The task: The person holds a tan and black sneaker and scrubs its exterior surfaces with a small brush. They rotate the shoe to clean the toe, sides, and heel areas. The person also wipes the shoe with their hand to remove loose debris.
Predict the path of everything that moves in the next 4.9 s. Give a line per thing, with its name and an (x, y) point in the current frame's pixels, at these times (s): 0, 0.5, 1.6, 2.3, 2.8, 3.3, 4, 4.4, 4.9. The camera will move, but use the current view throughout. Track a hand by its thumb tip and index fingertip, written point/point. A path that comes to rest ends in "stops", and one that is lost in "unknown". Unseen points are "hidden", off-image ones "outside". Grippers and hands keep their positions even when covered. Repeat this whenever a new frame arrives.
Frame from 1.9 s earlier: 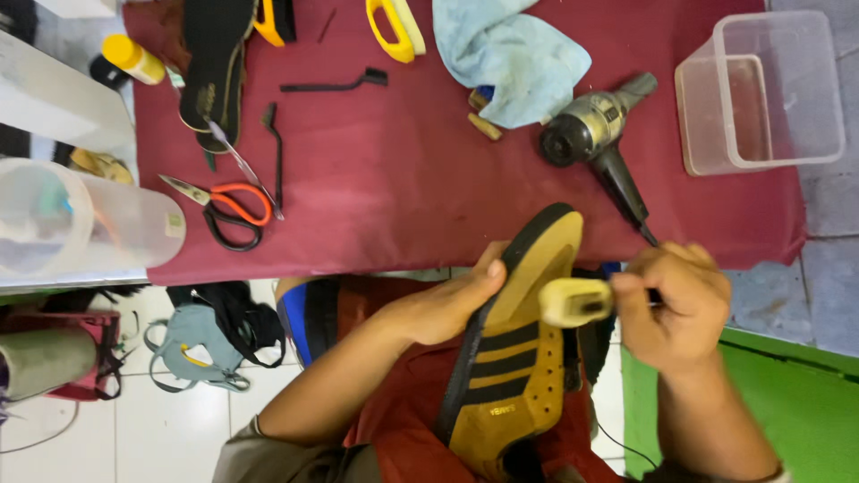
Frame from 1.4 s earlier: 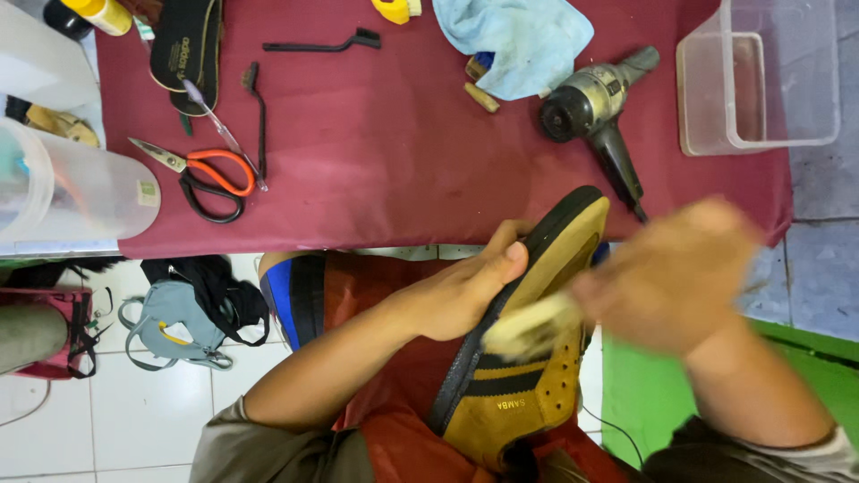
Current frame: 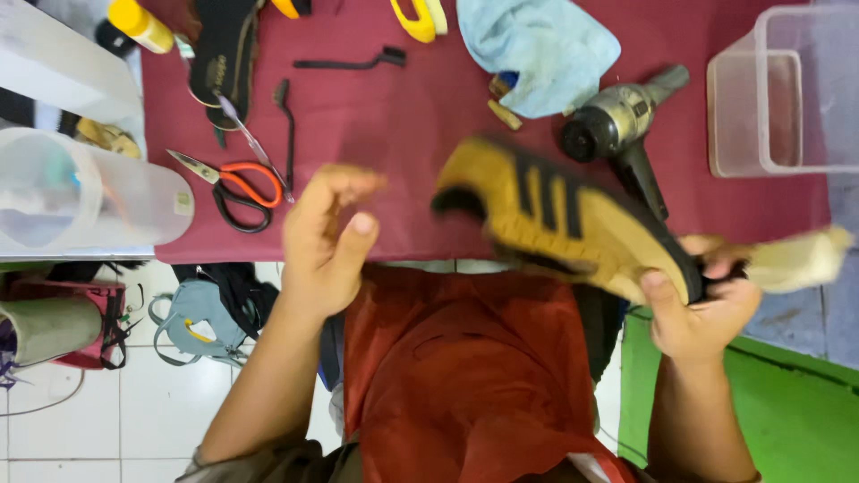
tan sneaker with black stripes: (564, 223) (531, 200) (497, 206) (492, 201) (499, 220) (501, 202) (525, 212) (539, 215) (548, 222)
small cream brush with black handle: (785, 263) (656, 368) (683, 325) (491, 257) (570, 219) (496, 276) (501, 284) (552, 275) (526, 290)
left hand: (363, 217)/(370, 187) (378, 80)/(446, 77) (414, 205)/(427, 214) (421, 229)/(503, 206) (423, 231)/(510, 212) (429, 231)/(512, 215) (447, 235)/(531, 228) (458, 239)/(545, 226) (469, 248)/(548, 225)
right hand: (656, 282)/(703, 281) (635, 289)/(641, 267) (590, 285)/(637, 291) (527, 252)/(557, 259) (618, 205)/(629, 237) (584, 209)/(595, 249) (569, 236)/(596, 277) (603, 247)/(626, 293) (614, 247)/(626, 274)

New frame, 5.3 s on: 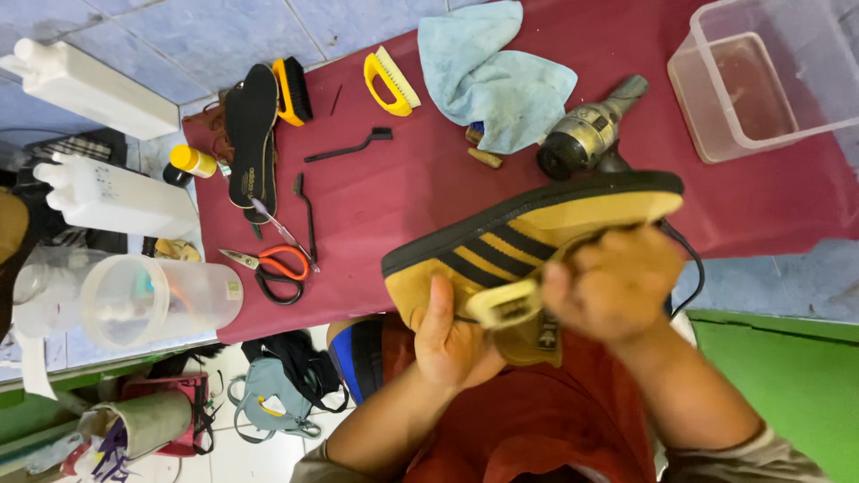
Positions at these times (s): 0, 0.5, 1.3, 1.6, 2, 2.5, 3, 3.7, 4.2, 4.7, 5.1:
tan sneaker with black stripes: (517, 251) (492, 248) (496, 245) (487, 231) (479, 243) (481, 236) (483, 244) (477, 342) (547, 352) (571, 370) (561, 369)
small cream brush with black handle: (510, 303) (567, 233) (492, 278) (499, 281) (542, 221) (499, 281) (533, 233) (566, 337) (521, 364) (585, 333) (578, 366)
left hand: (427, 277)/(511, 254) (460, 265)/(503, 243) (451, 272)/(531, 246) (449, 271)/(530, 256) (441, 280)/(506, 230) (442, 277)/(512, 243) (442, 275)/(519, 235) (440, 288)/(507, 319) (526, 298)/(582, 318) (556, 424)/(558, 417) (546, 432)/(561, 422)
right hand: (554, 265)/(591, 306) (608, 252)/(604, 251) (532, 298)/(546, 298) (538, 299)/(551, 305) (566, 262)/(581, 273) (537, 298)/(549, 306) (558, 262)/(571, 278) (596, 315)/(596, 320) (519, 311)/(578, 323) (616, 282)/(661, 312) (601, 287)/(655, 322)

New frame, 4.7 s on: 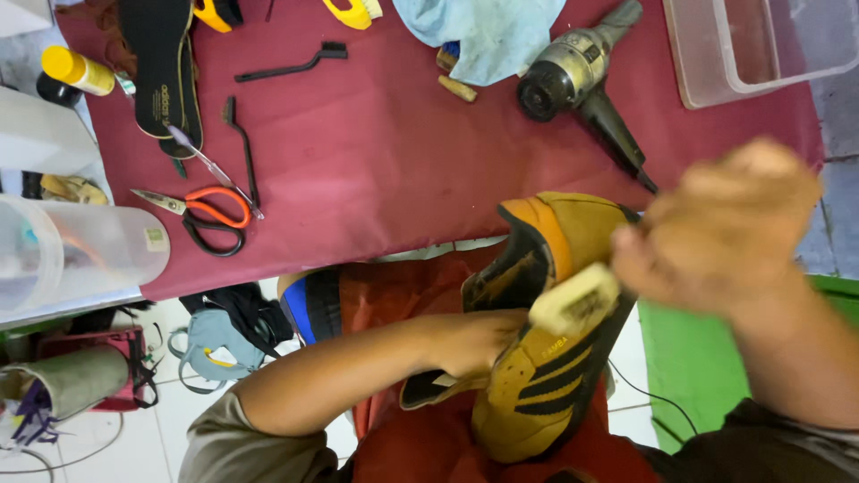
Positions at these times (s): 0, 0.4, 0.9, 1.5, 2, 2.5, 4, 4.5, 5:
tan sneaker with black stripes: (548, 329) (537, 327) (540, 337) (548, 338) (553, 340) (547, 342) (519, 312) (418, 215) (383, 217)
small cream brush with black handle: (578, 298) (576, 338) (592, 292) (630, 292) (625, 355) (611, 364) (604, 167) (478, 253) (505, 204)
left hand: (532, 384)/(531, 375) (521, 392)/(534, 379) (537, 392)/(561, 380) (545, 405)/(550, 405) (551, 412)/(527, 415) (552, 419)/(537, 417) (509, 344)/(526, 340) (388, 241)/(462, 224) (373, 225)/(421, 202)
right hand: (621, 243)/(661, 275) (609, 251)/(662, 289) (630, 235)/(683, 280) (659, 214)/(678, 251) (649, 280)/(665, 310) (650, 233)/(706, 278) (636, 173)/(673, 200) (532, 272)/(540, 255) (539, 233)/(546, 219)

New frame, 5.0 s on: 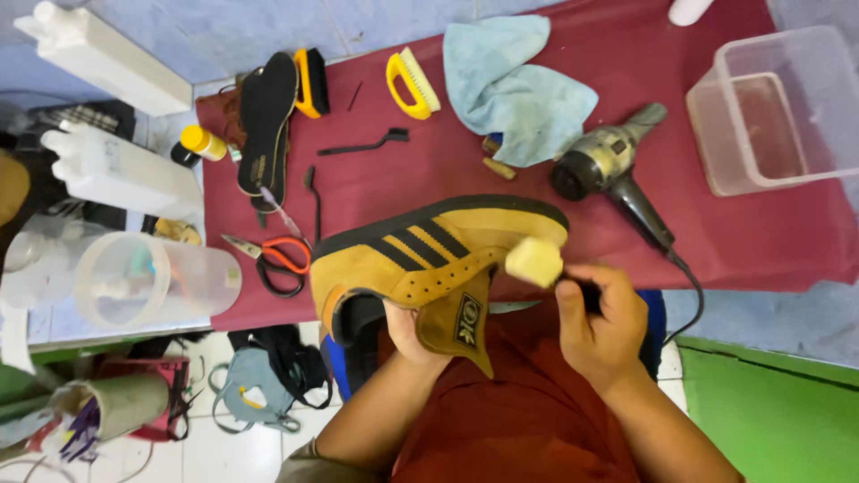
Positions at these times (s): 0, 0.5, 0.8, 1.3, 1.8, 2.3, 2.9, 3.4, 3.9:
tan sneaker with black stripes: (429, 268) (391, 272) (456, 283) (483, 334) (495, 373) (495, 367) (498, 373) (478, 348) (497, 352)
small cream brush with black handle: (540, 264) (617, 278) (613, 233) (594, 175) (566, 268) (520, 342) (619, 262) (573, 262) (558, 275)
left hand: (419, 275)/(464, 258) (345, 283)/(381, 251) (405, 289)/(428, 255) outside (469, 328)/(508, 337) (471, 327)/(498, 292) (471, 335)/(504, 296) (417, 300)/(468, 296) (475, 287)/(502, 275)
right hand: (570, 292)/(577, 280) (614, 313)/(613, 309) (535, 291)/(566, 246) (532, 249)/(557, 227) (609, 275)/(588, 294) (563, 311)/(580, 326) (652, 247)/(665, 293) (607, 260)/(598, 293) (600, 265)/(624, 288)

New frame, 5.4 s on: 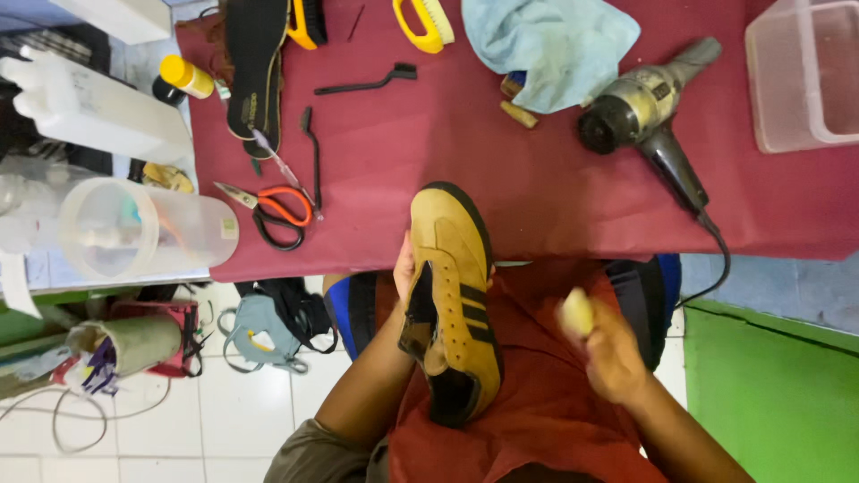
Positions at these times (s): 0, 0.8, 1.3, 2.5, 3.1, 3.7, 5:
tan sneaker with black stripes: (454, 306) (487, 313) (480, 327) (487, 336) (505, 347) (511, 342) (515, 344)
small cream brush with black handle: (577, 318) (574, 163) (604, 191) (610, 249) (566, 295) (597, 275) (572, 302)
left hand: (414, 239)/(477, 243) (449, 265)/(469, 282) (465, 255)/(452, 292) (480, 312)/(528, 239) (526, 331)/(549, 243) (532, 337)/(553, 245) (535, 337)/(554, 247)
right hand: (582, 331)/(564, 324) (506, 238)/(555, 222) (546, 245)/(574, 253) (637, 265)/(640, 244) (625, 264)/(634, 265) (630, 260)/(640, 255) (635, 280)/(639, 274)

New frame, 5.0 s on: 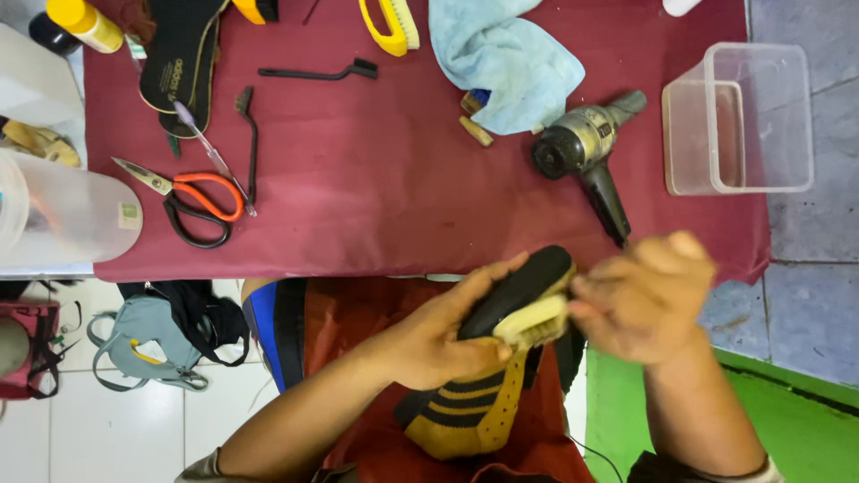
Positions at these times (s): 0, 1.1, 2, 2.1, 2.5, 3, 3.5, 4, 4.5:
tan sneaker with black stripes: (483, 365) (479, 363) (462, 355) (468, 353) (465, 356) (468, 348) (465, 349) (454, 350) (451, 349)
small cream brush with black handle: (536, 322) (575, 284) (547, 292) (537, 297) (580, 277) (577, 218) (518, 281) (545, 214) (550, 222)
left hand: (505, 358)/(524, 267) (499, 362)/(519, 268) (487, 344)/(502, 258) (486, 342)/(501, 254) (482, 343)/(502, 258) (480, 342)/(491, 248) (478, 349)/(489, 254) (468, 366)/(462, 258) (458, 374)/(453, 260)
right hand: (598, 304)/(597, 298) (618, 288)/(616, 280) (607, 275)/(611, 270) (578, 281)/(587, 276) (608, 275)/(610, 278) (600, 260)/(600, 266) (553, 283)/(559, 290) (491, 311)/(511, 237) (501, 288)/(500, 252)

